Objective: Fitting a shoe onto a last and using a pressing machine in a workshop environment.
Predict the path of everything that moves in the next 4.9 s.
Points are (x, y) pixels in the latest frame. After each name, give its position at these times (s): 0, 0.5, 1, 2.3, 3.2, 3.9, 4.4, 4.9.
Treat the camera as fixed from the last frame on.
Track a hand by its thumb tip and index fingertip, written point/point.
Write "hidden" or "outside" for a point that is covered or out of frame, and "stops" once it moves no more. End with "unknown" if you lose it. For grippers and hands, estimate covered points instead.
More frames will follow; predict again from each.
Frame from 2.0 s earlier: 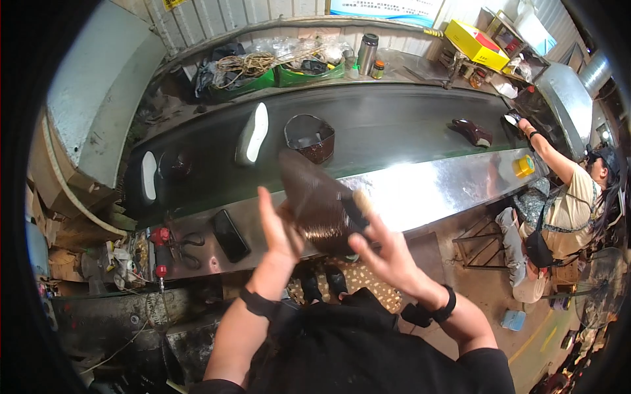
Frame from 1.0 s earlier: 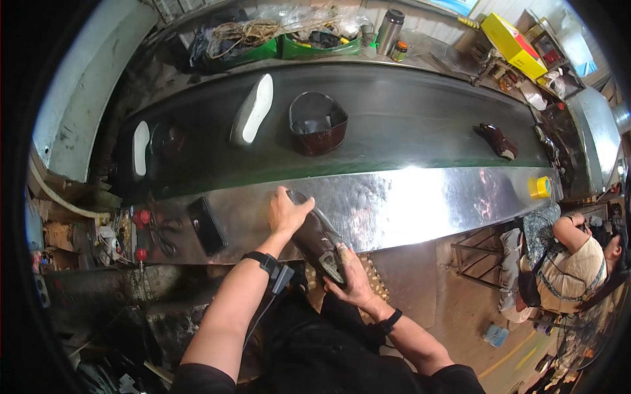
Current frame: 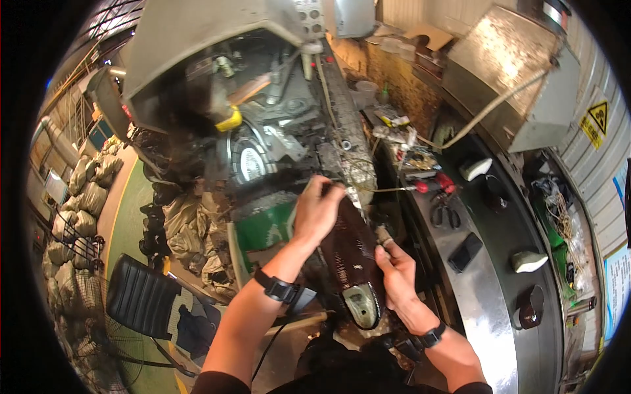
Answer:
glossy brown shoe upper: (350, 246) (246, 184) (256, 174) (255, 176) (255, 176) hidden hidden hidden
pale green shoe last: (361, 304) (248, 221) (257, 202) (254, 210) (254, 210) hidden hidden hidden
glossy brown shoe upper: (530, 307) (530, 307) (530, 307) (530, 307) (530, 307) (530, 307) (541, 333) (522, 366)
pale green shoe last: (528, 261) (528, 261) (528, 261) (528, 261) (528, 261) (528, 261) (528, 261) (538, 292)
left hand: (339, 187)/(332, 188) (229, 193)/(251, 192) (242, 186)/(253, 189) (220, 237)/(222, 236) (222, 284)/(224, 285) (300, 219)/(300, 227) (449, 250)/(437, 261) (517, 300)/(524, 280)
right hand: (377, 248)/(375, 237) (275, 189)/(273, 186) (281, 178)/(277, 180) (321, 196)/(324, 197) (376, 270)/(382, 271) (481, 326)/(486, 323) (530, 355)/(527, 354) (478, 391)/(476, 391)

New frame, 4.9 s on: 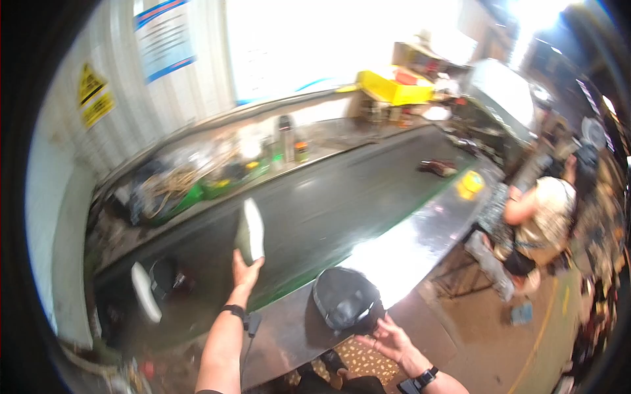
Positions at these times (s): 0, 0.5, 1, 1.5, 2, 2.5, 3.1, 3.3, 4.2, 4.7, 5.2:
glossy brown shoe upper: (347, 300) (365, 309) (303, 351) outside outside (270, 391) (290, 333) (301, 345) (292, 339) outside hidden
pale green shoe last: (249, 231) (263, 291) (262, 321) (266, 383) (279, 387) (293, 390) (267, 323) (264, 313) (319, 357) outside hidden
left hand: (259, 262)/(236, 251) (263, 321)/(268, 307) (291, 331)/(302, 324) (247, 390)/(261, 382) (228, 382)/(265, 363) (229, 375)/(255, 371) (235, 314)/(266, 316) (270, 314)/(279, 316) (279, 313)/(260, 311) (219, 381)/(211, 383) unknown
right hand: (377, 321)/(376, 308) (376, 328)/(385, 302) (323, 358)/(322, 309) outside/(296, 357) outside/(287, 351) outside/(296, 349) (328, 362)/(322, 327) (341, 380)/(328, 359) (323, 367)/(320, 338) (267, 387)/(270, 379) unknown

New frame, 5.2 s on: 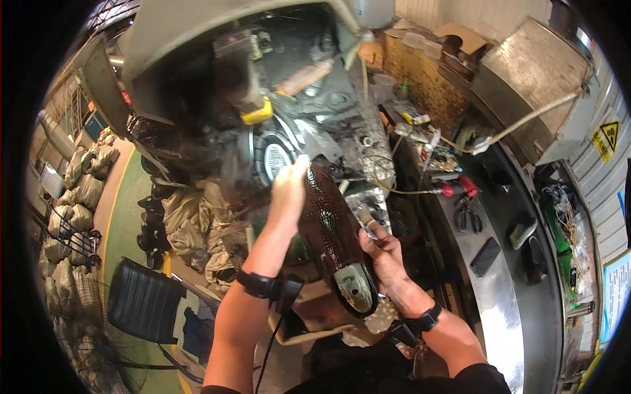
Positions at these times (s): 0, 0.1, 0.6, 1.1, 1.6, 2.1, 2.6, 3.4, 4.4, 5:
glossy brown shoe upper: hidden hidden hidden hidden hidden hidden hidden (291, 283) (373, 283) (517, 357)
pale green shoe last: hidden hidden hidden hidden hidden hidden hidden hidden (410, 335) (512, 380)
glossy brown shoe upper: (328, 227) (299, 202) (276, 165) (284, 171) (286, 171) (284, 174) stops
pale green shoe last: (355, 288) (321, 260) (286, 200) (299, 211) stops
left hand: (312, 162)/(318, 168) (275, 166)/(291, 170) (268, 185)/(281, 188) (275, 199)/(286, 200) (275, 199)/(288, 199) (274, 202)/(286, 201) (270, 306)/(269, 302) (305, 291)/(297, 276) (301, 213)/(315, 211) (442, 319)/(440, 312)
right hand: (365, 232)/(363, 223) (339, 216)/(336, 209) (312, 179)/(319, 181) (318, 183)/(322, 179) (317, 185)/(319, 181) (319, 191)/(322, 188) (390, 270)/(392, 267) (406, 246)/(411, 242) (367, 334)/(415, 277) (528, 371)/(525, 368)

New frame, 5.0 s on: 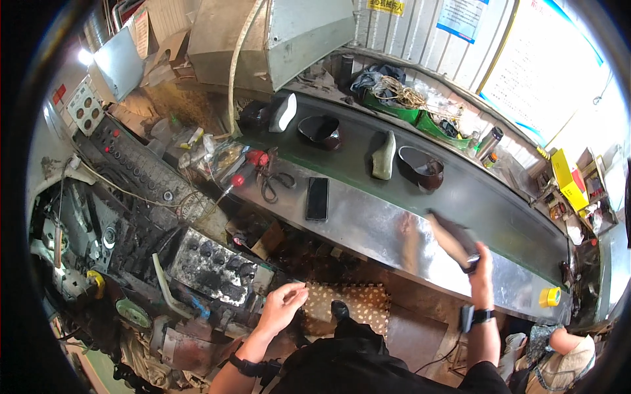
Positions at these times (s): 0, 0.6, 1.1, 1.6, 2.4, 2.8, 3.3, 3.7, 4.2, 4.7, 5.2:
glossy brown shoe upper: (454, 239) hidden hidden hidden hidden (534, 245) stops
pale green shoe last: (471, 260) hidden hidden hidden hidden hidden (530, 231) stops
glossy brown shoe upper: (122, 292) (122, 292) (122, 292) (122, 292) (181, 340) (250, 311) (362, 266) (395, 242) (451, 240) (512, 227) (512, 227)
pale green shoe last: (134, 314) (134, 314) (134, 314) (134, 314) (174, 345) (249, 316) (353, 267) (413, 244) (461, 250) (511, 214) (511, 214)
glossy brown shoe upper: (421, 167) (421, 167) (421, 167) (421, 167) (421, 167) (421, 167) (421, 167) (421, 167) (421, 167) (446, 179) (444, 229)
pale green shoe last: (384, 156) (384, 156) (384, 156) (384, 156) (384, 156) (384, 156) (384, 156) (384, 156) (384, 156) (384, 156) (419, 171)
left hand: (306, 295)/(305, 287) (285, 307)/(283, 300) (219, 365)/(218, 355) (171, 377)/(175, 372) (127, 353)/(125, 328) (176, 294)/(193, 275) (307, 221)/(323, 216) (391, 219)/(363, 191) (387, 225)/(383, 212) (332, 216)/(332, 202) (425, 197)/(409, 175)
right hand: (478, 243)/(473, 242) (358, 204)/(363, 190) (164, 307)/(147, 278) (152, 325)/(122, 281) (205, 310)/(201, 323) (313, 297)/(285, 310) (393, 279)/(388, 256) (421, 262)/(410, 250) (475, 243)/(463, 241) (471, 203)/(476, 219) (451, 266)/(445, 263)

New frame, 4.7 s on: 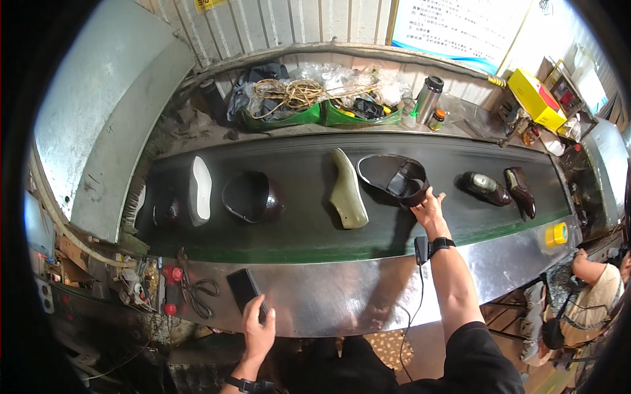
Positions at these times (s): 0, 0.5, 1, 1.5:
glossy brown shoe upper: (394, 180) (417, 275) (438, 298) (448, 300)
pale green shoe last: (347, 191) (357, 184) (364, 244) (384, 311)
left hand: (276, 309)/(267, 295) (377, 217)/(345, 196) (344, 279)/(359, 261) (407, 305)/(383, 278)
right hand: (437, 188)/(449, 198) (440, 303)/(432, 295) (456, 322)/(444, 318) (471, 320)/(458, 305)

